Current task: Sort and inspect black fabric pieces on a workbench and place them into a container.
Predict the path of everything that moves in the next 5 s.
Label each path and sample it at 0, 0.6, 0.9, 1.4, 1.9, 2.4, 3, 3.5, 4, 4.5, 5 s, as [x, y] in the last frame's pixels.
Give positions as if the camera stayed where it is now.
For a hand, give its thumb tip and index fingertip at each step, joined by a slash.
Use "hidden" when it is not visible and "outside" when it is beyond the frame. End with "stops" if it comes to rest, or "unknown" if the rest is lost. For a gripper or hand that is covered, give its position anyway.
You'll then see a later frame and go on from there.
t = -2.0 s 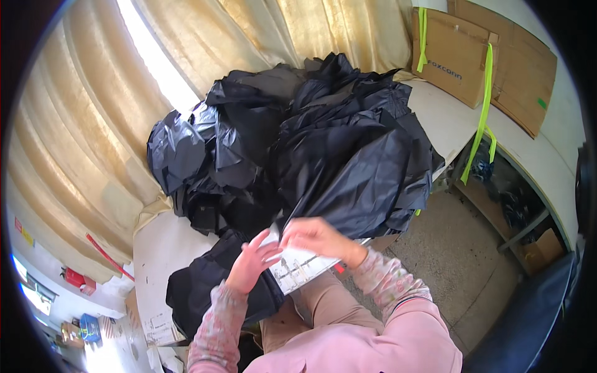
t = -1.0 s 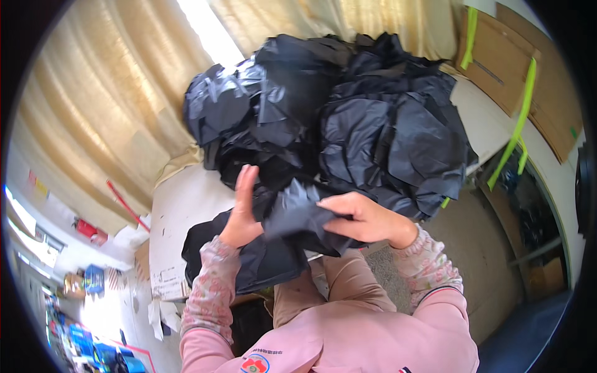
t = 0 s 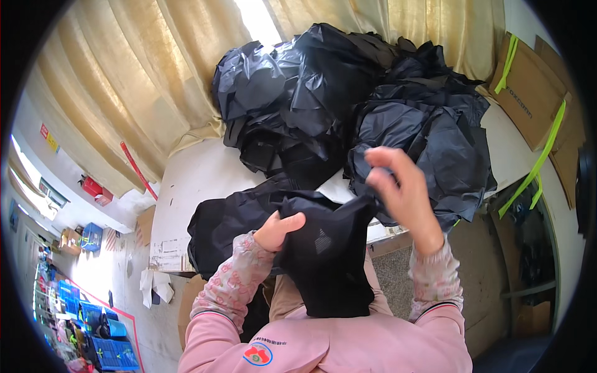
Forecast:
black fabric piece with mesh panel: [326, 252] [310, 243] [320, 243] [334, 159] [321, 207] [320, 178] [300, 182] [320, 198] [268, 207] [247, 186] [250, 231]
left hand: [304, 217]/[323, 212] [282, 195]/[291, 176] [284, 198]/[281, 203] [305, 238]/[326, 229] [305, 207]/[331, 204] [229, 203]/[224, 186] [286, 155]/[270, 140] [226, 119]/[226, 113] [243, 180]/[256, 177] [168, 217]/[172, 208] [228, 232]/[216, 217]
right hand: [359, 194]/[361, 168] [353, 225]/[357, 208] [359, 211]/[370, 200] [404, 102]/[389, 101] [356, 182]/[365, 183] [393, 135]/[392, 134] [399, 152]/[405, 150] [298, 159]/[308, 148] [208, 121]/[213, 110] [262, 133]/[262, 97] [299, 234]/[306, 218]

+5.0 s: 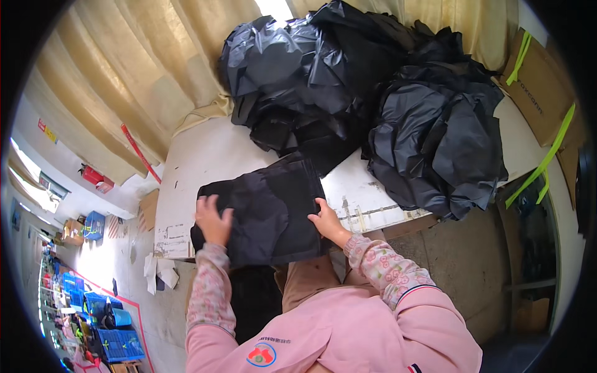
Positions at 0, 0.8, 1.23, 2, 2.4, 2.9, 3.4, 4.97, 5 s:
black fabric piece with mesh panel: [457, 154] [470, 151] [470, 160] [410, 214] [418, 243] [393, 257] [353, 214] [350, 226] [350, 226]
left hand: [236, 216]/[223, 201] [306, 259]/[305, 229] [323, 231]/[327, 211] [354, 224]/[360, 213] [357, 261]/[376, 247] [364, 291]/[387, 283] [344, 216]/[303, 158] [319, 196]/[332, 187] [316, 193]/[330, 185]
right hand: [311, 216]/[319, 200] [437, 159]/[443, 156] [425, 139]/[428, 135] [404, 192]/[395, 185] [410, 195]/[409, 186] [406, 238]/[398, 235] [371, 230]/[368, 227] [410, 186]/[406, 182] [414, 180]/[410, 180]

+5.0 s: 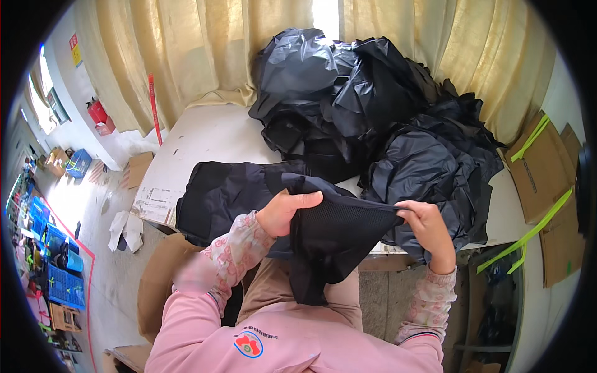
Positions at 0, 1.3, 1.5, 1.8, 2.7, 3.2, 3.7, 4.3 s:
black fabric piece with mesh panel: [336, 233] [338, 226] [367, 210] [353, 190] [331, 225] [302, 199] [252, 203] [253, 200]
left hand: [316, 195]/[329, 193] [272, 147]/[281, 149] [294, 229]/[304, 204] [308, 237]/[316, 229] [282, 196]/[305, 206] [213, 170]/[221, 172] [209, 178]/[203, 162] [280, 266]/[290, 238]
right hand: [402, 212]/[398, 211] [397, 180]/[397, 170] [441, 158]/[442, 147] [408, 165]/[416, 129] [376, 190]/[379, 183] [394, 197]/[394, 178] [295, 216]/[306, 196] [320, 142]/[325, 138]

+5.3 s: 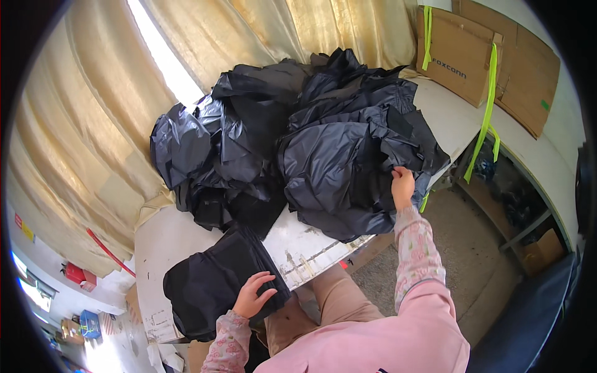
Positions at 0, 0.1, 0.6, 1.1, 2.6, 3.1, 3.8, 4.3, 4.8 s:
black fabric piece with mesh panel: [401, 159] [389, 171] [333, 254] [305, 267] [240, 256] [248, 275] [255, 267] [257, 276] [278, 250]
left hand: [275, 293]/[273, 278] [279, 284]/[277, 270] [304, 251]/[308, 243] [287, 266]/[269, 225] [202, 263]/[223, 240] [207, 273]/[228, 247] [202, 248]/[207, 244] [212, 244]/[223, 239] [224, 276]/[234, 260]
right hand: [391, 176]/[394, 171] [378, 179]/[379, 177] [327, 251]/[322, 252] [315, 269]/[306, 265] [282, 263]/[277, 247] [266, 265]/[255, 235] [280, 245]/[284, 232] [273, 258]/[272, 246] [283, 205]/[287, 200]

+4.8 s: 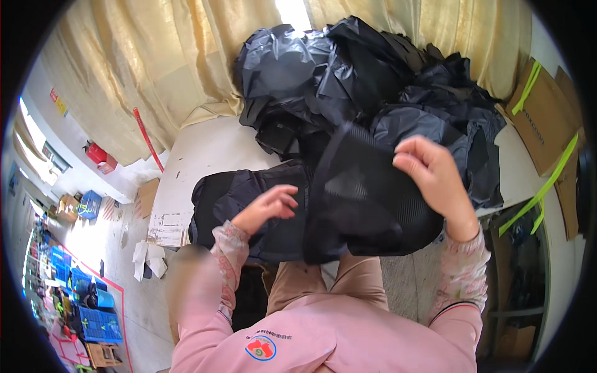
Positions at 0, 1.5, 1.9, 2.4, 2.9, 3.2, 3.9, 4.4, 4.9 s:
black fabric piece with mesh panel: [368, 200] [317, 218] [283, 196] [255, 218] [256, 212] [255, 214] [246, 218] stops
black fabric piece with mesh panel: hidden hidden hidden hidden hidden [422, 157] [424, 154] [376, 198] [358, 228]
left hand: [280, 203]/[292, 192] [219, 192]/[237, 187] [188, 180]/[192, 173] [269, 239]/[268, 215] [294, 267]/[307, 239] [289, 266]/[301, 238] [316, 247]/[322, 226] [350, 195]/[364, 144] [327, 177]/[339, 174]
right hand: [396, 161]/[399, 157] [407, 161]/[410, 159] [369, 174]/[366, 139] [307, 213]/[307, 191] [317, 147]/[316, 138] [321, 220]/[319, 207] [450, 133]/[447, 133] [416, 179]/[397, 171] [411, 197]/[413, 190]

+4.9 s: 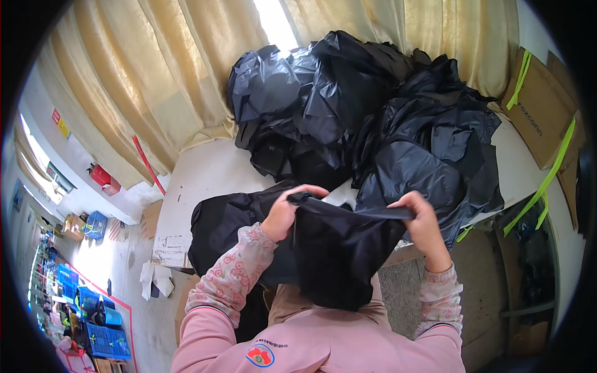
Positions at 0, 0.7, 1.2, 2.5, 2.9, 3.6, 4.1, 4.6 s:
black fabric piece with mesh panel: [345, 247] [333, 247] [316, 248] [372, 195] [359, 188] [278, 235] [326, 236] [326, 201]
left hand: [313, 199]/[325, 195] [318, 230]/[331, 213] [289, 202]/[296, 196] [367, 249]/[382, 257] [376, 241]/[385, 239] [245, 204]/[251, 197] [313, 189]/[309, 174] [307, 165]/[298, 151]
right hand: [399, 212]/[401, 206] [362, 216]/[363, 189] [347, 223]/[344, 212] [425, 149]/[413, 125] [377, 158]/[376, 143] [163, 190]/[189, 173] [344, 175]/[325, 165] [414, 146]/[415, 131]

